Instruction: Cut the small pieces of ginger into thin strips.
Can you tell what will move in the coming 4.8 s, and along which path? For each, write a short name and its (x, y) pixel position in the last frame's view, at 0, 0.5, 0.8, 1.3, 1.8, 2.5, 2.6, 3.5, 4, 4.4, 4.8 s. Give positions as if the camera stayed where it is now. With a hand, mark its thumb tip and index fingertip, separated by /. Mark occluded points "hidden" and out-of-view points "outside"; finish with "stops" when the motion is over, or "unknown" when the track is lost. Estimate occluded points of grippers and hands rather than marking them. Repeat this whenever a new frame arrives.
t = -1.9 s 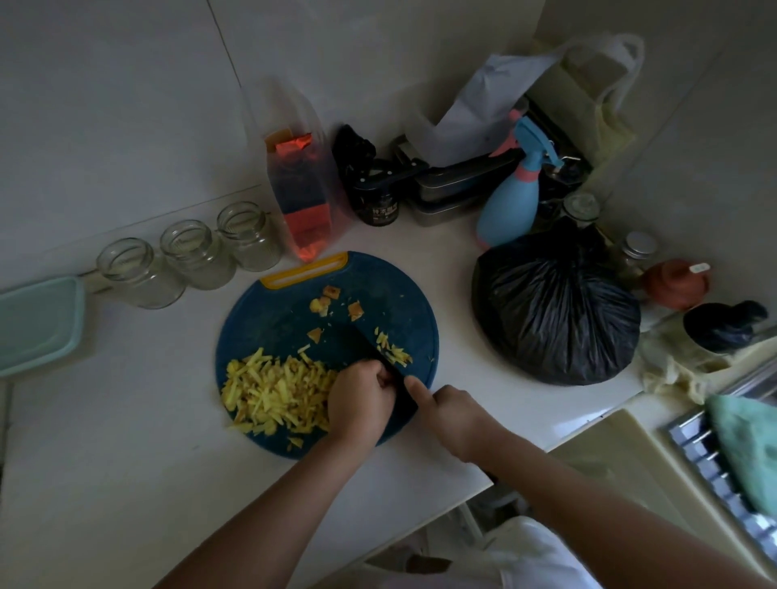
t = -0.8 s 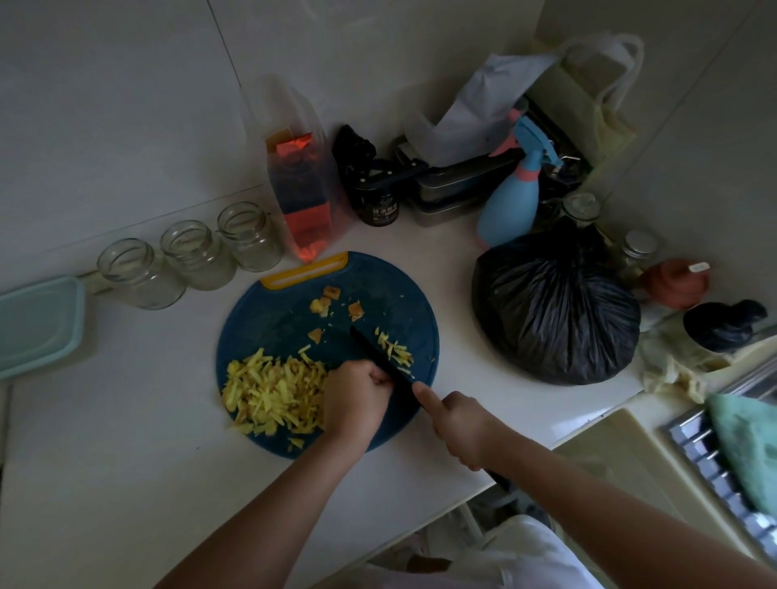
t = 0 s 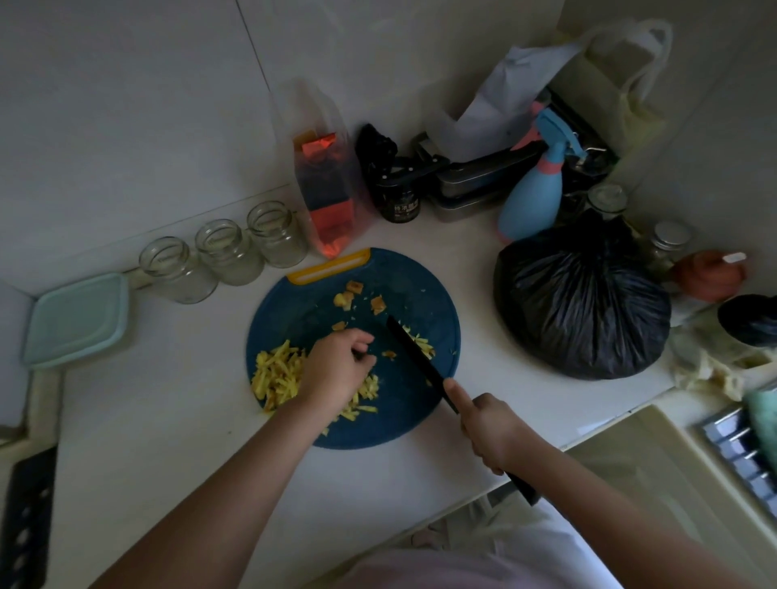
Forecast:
black kitchen knife: (447, 391) (423, 349) (422, 359) (442, 383) (433, 378) (436, 391) (432, 391) (486, 341) (466, 353) (425, 404) (434, 385)
left hand: (373, 353)/(372, 334) (393, 358)/(394, 352) (406, 349)/(397, 342) (397, 342)/(399, 342) (387, 361)/(373, 364) (392, 365)/(371, 375) (390, 364)/(371, 372) (443, 350)/(432, 305) (392, 373)/(398, 366) (325, 336)/(337, 324) (403, 408)/(423, 344)
right hand: (445, 376)/(466, 434) (415, 333)/(430, 382) (414, 346)/(431, 397) (438, 368)/(450, 424) (433, 372)/(468, 421) (436, 379)/(472, 425) (435, 383)/(474, 429) (483, 331)/(511, 378) (472, 357)/(507, 404) (424, 405)/(464, 450) (413, 391)/(449, 391)

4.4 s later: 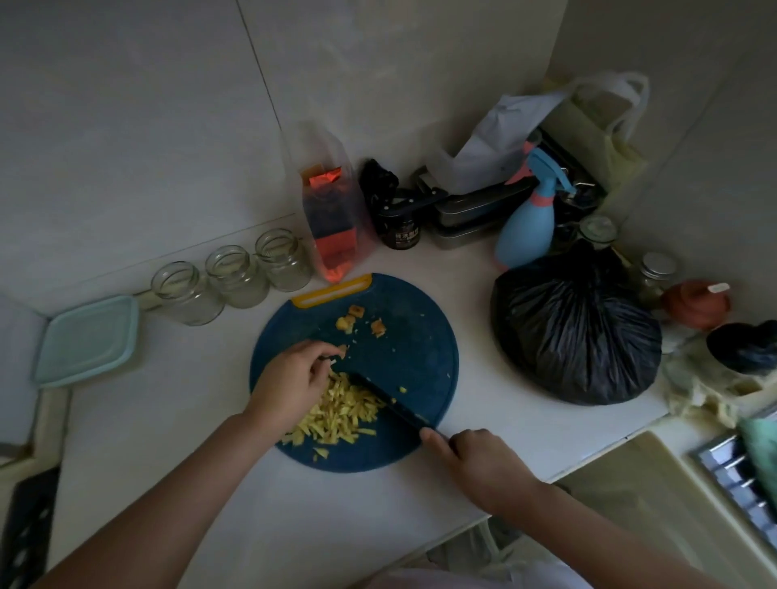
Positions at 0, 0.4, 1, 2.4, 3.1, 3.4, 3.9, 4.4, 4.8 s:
black kitchen knife: (422, 427) (432, 409) (450, 384) (429, 337) stops
triangular ginger slice: (341, 350) (341, 350) (341, 350) (328, 322) (336, 312) (339, 307) (344, 300) hidden hidden
left hand: (326, 360)/(338, 347) (401, 431)/(421, 368) (369, 425)/(353, 374) (338, 325)/(341, 325) (361, 330)/(365, 322) (359, 305)/(362, 302) (339, 297)/(342, 292) (355, 313)/(355, 305) (354, 316)/(356, 309)
right hand: (421, 429)/(461, 475) (411, 414)/(447, 415) (440, 392)/(492, 416) (427, 330)/(450, 374) stops

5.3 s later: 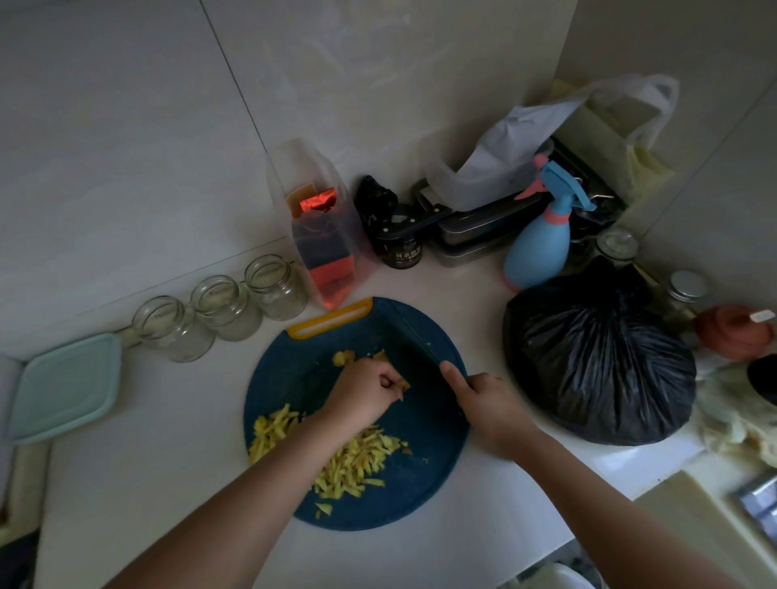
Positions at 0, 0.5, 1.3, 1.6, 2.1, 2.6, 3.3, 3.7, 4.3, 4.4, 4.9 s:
black kitchen knife: (442, 364) (440, 366) (444, 366) (444, 365) (449, 388) (447, 399) (445, 398) (439, 407) stops
brown ginger slice: (380, 356) (380, 356) (388, 356) (391, 356) (401, 377) hidden hidden hidden hidden hidden hidden
yellow ginger slice: (344, 358) (344, 358) (344, 358) (344, 358) (344, 358) (354, 361) (369, 364) hidden hidden hidden hidden
left hand: (400, 390)/(401, 382) (385, 386)/(386, 387) (387, 359)/(378, 351) (390, 354)/(385, 352) (401, 373)/(396, 373) (373, 349)/(372, 346) (370, 359)/(370, 354) (405, 379)/(400, 373) (397, 385)/(398, 382) (396, 386)/(399, 384) (409, 382)/(403, 383)
right hand: (442, 361)/(460, 406) (441, 364)/(455, 406) (443, 360)/(457, 408) (443, 360)/(460, 406) (442, 376)/(464, 426) (441, 387)/(463, 439) (438, 386)/(459, 437) (436, 396)/(454, 452) (433, 408)/(451, 466) (432, 410)/(446, 467) (432, 395)/(448, 450)

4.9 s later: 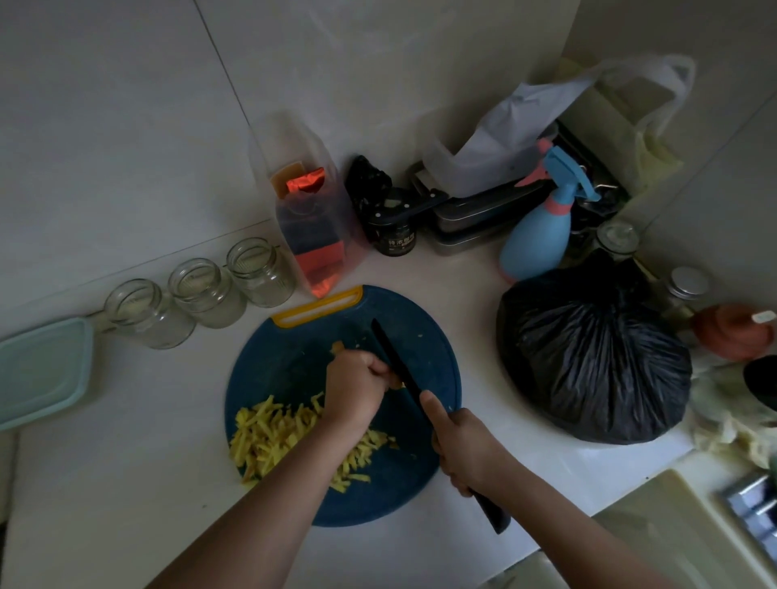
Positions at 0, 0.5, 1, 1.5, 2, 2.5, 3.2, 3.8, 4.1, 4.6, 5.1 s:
black kitchen knife: (427, 407) (420, 389) (425, 399) (412, 394) (427, 397) (413, 400) (416, 395) (419, 403) (417, 404) (408, 403) (401, 386)
left hand: (398, 375)/(392, 376) (394, 374)/(390, 373) (394, 376)/(391, 376) (389, 376)/(389, 373) (390, 376)/(387, 379) (386, 377)/(386, 382) (387, 380)/(386, 379) (391, 382)/(386, 380) (391, 383)/(386, 380) (384, 382)/(384, 383) (382, 381)/(385, 377)
right hand: (422, 390)/(437, 446) (415, 367)/(432, 421) (417, 382)/(439, 436) (405, 379)/(421, 434) (420, 379)/(445, 432) (406, 387)/(428, 444) (409, 374)/(429, 427) (412, 388)/(430, 439) (411, 389)/(428, 440) (402, 387)/(414, 443) (398, 372)/(405, 427)

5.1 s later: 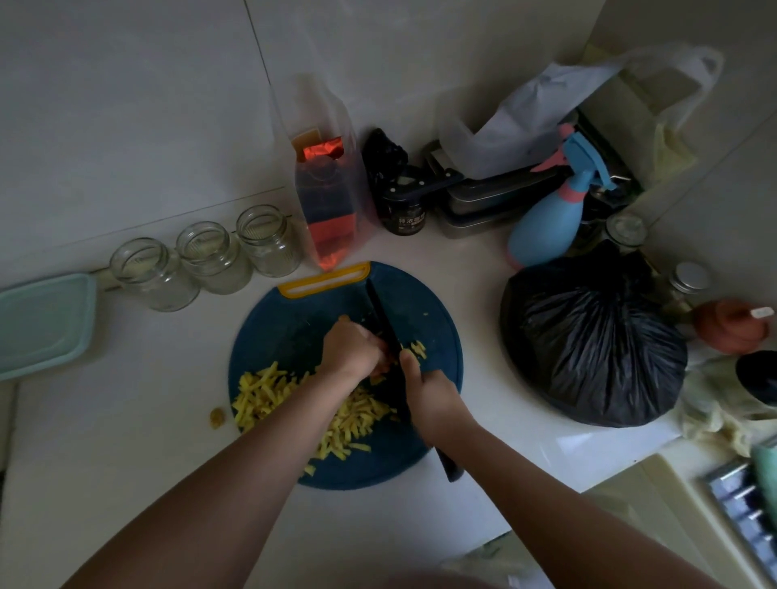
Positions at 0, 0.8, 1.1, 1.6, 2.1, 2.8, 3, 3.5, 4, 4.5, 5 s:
black kitchen knife: (406, 362) (455, 354) (457, 361) (448, 387) (450, 373) (444, 368) (449, 373) (457, 363) (452, 365) (453, 370) (448, 364)
yellow ginger slice: (217, 417) (217, 417) (217, 417) (217, 417) (258, 398) (319, 371) (338, 362) (377, 352) (382, 351) hidden hidden
left hand: (385, 357)/(388, 354) (409, 344)/(413, 311) (410, 400)/(413, 389) (413, 405)/(427, 342) (227, 402)/(221, 380) (282, 356)/(278, 345) (341, 355)/(345, 350) (374, 351)/(380, 342) (389, 361)/(383, 346) (344, 368)/(368, 368) (335, 311)/(350, 299)
right hand: (404, 348)/(406, 402) (448, 334)/(468, 387) (450, 343)/(471, 398) (434, 392)/(447, 378) (441, 380)/(462, 401) (429, 370)/(448, 395) (433, 373)/(450, 398) (439, 360)/(449, 381) (435, 363)/(446, 386) (437, 368)/(449, 391) (432, 364)/(447, 385)

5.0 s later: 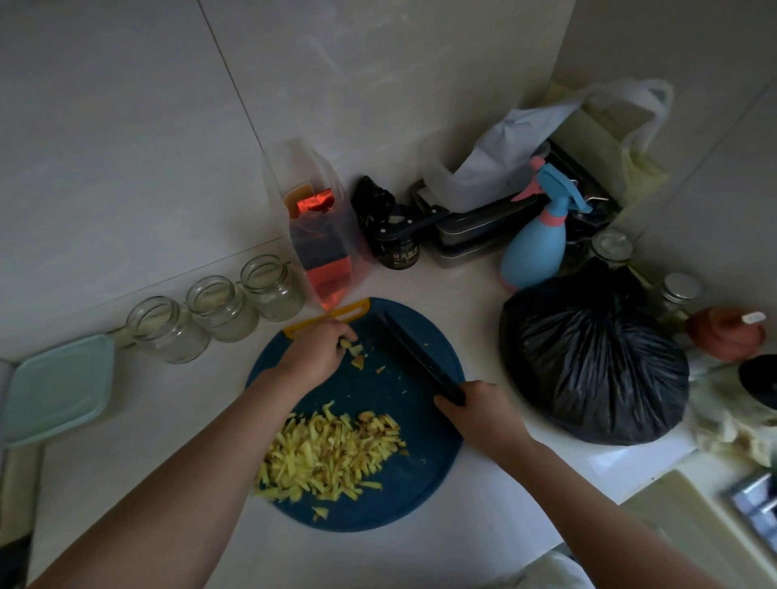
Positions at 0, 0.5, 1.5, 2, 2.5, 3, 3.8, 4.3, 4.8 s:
small round ginger slice: (345, 344) hidden hidden hidden (406, 378) hidden hidden hidden hidden
left hand: (339, 348)/(353, 335) (350, 340)/(350, 339) (355, 345)/(359, 348) (351, 357)/(348, 351) (407, 371)/(405, 366) (389, 384)/(388, 378) (413, 377)/(414, 366) (402, 351)/(402, 345) (375, 386)/(378, 376)

